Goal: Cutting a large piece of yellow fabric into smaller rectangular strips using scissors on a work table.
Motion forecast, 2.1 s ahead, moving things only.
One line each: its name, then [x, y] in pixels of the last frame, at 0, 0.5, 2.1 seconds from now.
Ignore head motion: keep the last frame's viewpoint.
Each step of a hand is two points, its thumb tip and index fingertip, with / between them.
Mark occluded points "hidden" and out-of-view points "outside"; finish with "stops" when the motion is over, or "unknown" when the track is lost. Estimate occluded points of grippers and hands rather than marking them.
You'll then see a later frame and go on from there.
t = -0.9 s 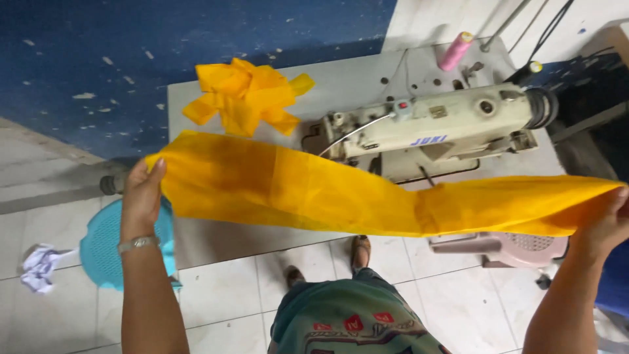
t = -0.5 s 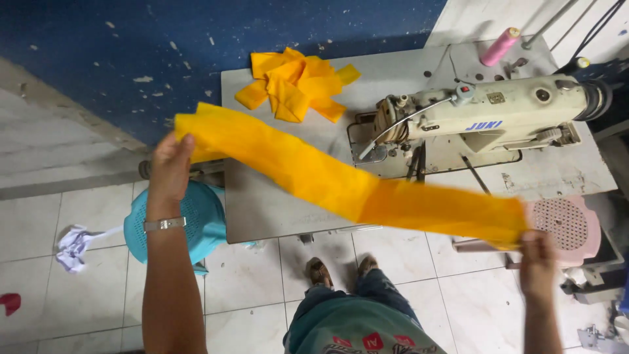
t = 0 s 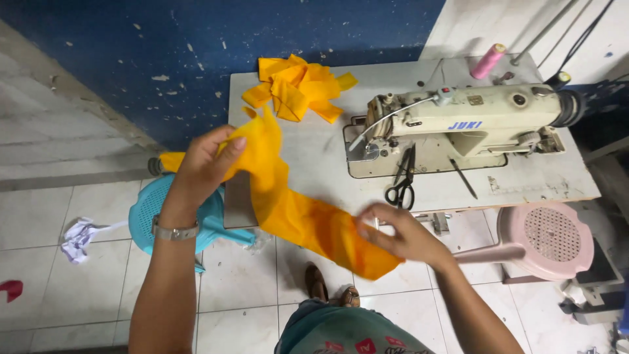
large yellow fabric piece: [290, 214] [309, 250] [257, 166]
left hand: [245, 137]/[254, 145] [257, 222]/[266, 224] unknown
right hand: [359, 233]/[356, 224] [337, 220]/[332, 209] [531, 240]/[520, 228]

